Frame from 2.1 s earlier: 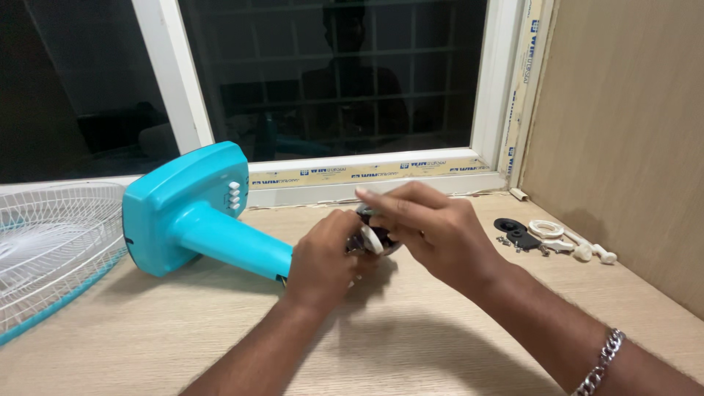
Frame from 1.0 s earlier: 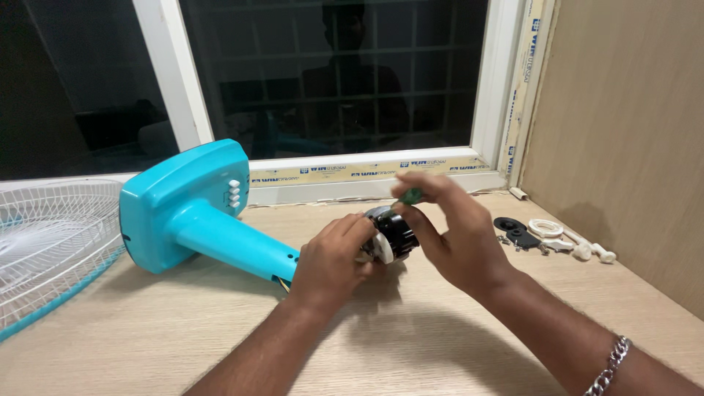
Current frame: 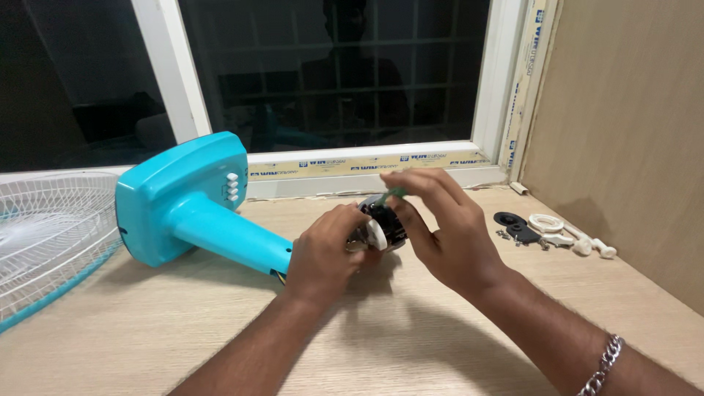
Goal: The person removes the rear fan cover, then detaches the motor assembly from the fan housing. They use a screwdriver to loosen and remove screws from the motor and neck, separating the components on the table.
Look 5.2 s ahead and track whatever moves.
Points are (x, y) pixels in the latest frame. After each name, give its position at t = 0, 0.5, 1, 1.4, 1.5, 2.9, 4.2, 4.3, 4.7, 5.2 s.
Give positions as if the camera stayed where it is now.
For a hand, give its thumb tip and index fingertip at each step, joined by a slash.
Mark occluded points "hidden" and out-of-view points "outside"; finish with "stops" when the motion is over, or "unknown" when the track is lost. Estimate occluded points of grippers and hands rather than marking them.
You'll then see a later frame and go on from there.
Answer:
black and grey fan motor assembly: (380, 225) (377, 224) (381, 223) (381, 225) (382, 226) (392, 235) stops
green-handled screwdriver: (391, 196) (387, 174) (389, 171) (390, 176) (390, 184) (447, 140) (408, 231) (408, 231) (405, 233) (410, 229)
left hand: (374, 247)/(365, 219) (374, 247)/(362, 217) (377, 245)/(364, 220) (378, 248)/(366, 218) (378, 245)/(367, 216) (377, 263)/(378, 235) (371, 244)/(368, 243) (373, 245)/(369, 242) (373, 240)/(373, 241) (375, 246)/(378, 233)
right hand: (392, 204)/(386, 180) (369, 181)/(370, 151) (385, 180)/(382, 152) (383, 186)/(381, 155) (389, 194)/(383, 163) (445, 141)/(433, 118) (381, 250)/(393, 235) (381, 252)/(392, 236) (380, 259)/(388, 237) (389, 256)/(392, 233)

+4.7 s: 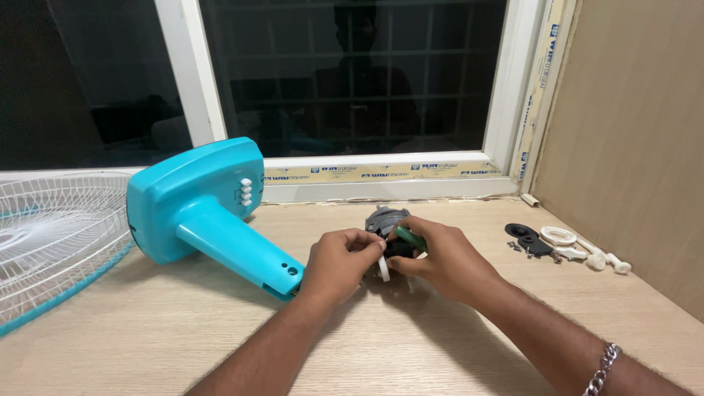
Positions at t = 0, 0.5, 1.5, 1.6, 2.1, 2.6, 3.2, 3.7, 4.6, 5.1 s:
green-handled screwdriver: (412, 239) (417, 235) (435, 228) (434, 228) (431, 232) (429, 232) (431, 232) (430, 232) (441, 210) (474, 213)
left hand: (381, 244)/(380, 246) (383, 250)/(386, 238) (383, 250)/(397, 240) (387, 248)/(392, 243) (383, 250)/(387, 243) (380, 249)/(394, 240) (387, 253)/(394, 244) (387, 254)/(397, 241) (392, 223)/(388, 211) (440, 229)/(440, 220)
right hand: (387, 263)/(395, 242) (396, 261)/(399, 238) (410, 244)/(414, 235) (409, 246)/(414, 239) (404, 257)/(413, 246) (402, 259)/(412, 248) (403, 258)/(411, 246) (403, 259)/(410, 246) (417, 216)/(412, 216) (447, 224)/(439, 224)

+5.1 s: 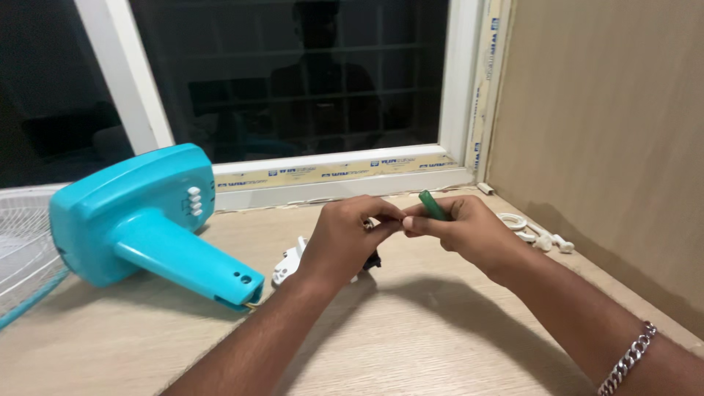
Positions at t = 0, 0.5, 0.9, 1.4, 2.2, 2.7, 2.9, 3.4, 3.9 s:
green-handled screwdriver: (435, 208) (512, 211) (490, 228) (529, 206) (516, 207) (505, 210) (503, 214) (538, 193) (551, 217)
flat black plastic plate: (496, 234) (496, 234) (496, 234) (496, 234) (496, 225) (489, 231) (486, 232) (511, 216) (530, 247)
left hand: (401, 227)/(400, 218) (387, 210)/(382, 207) (385, 223)/(379, 223) (383, 225)/(378, 225) (382, 226)/(376, 226) (382, 226)/(376, 226) (382, 227)/(377, 227) (367, 203)/(362, 205) (321, 202)/(322, 206)
right hand: (408, 221)/(401, 221) (497, 227)/(491, 222) (483, 240)/(482, 234) (513, 219)/(520, 217) (501, 221)/(503, 218) (489, 226)/(487, 222) (486, 228)/(486, 225) (518, 209)/(524, 203) (536, 237)/(540, 230)

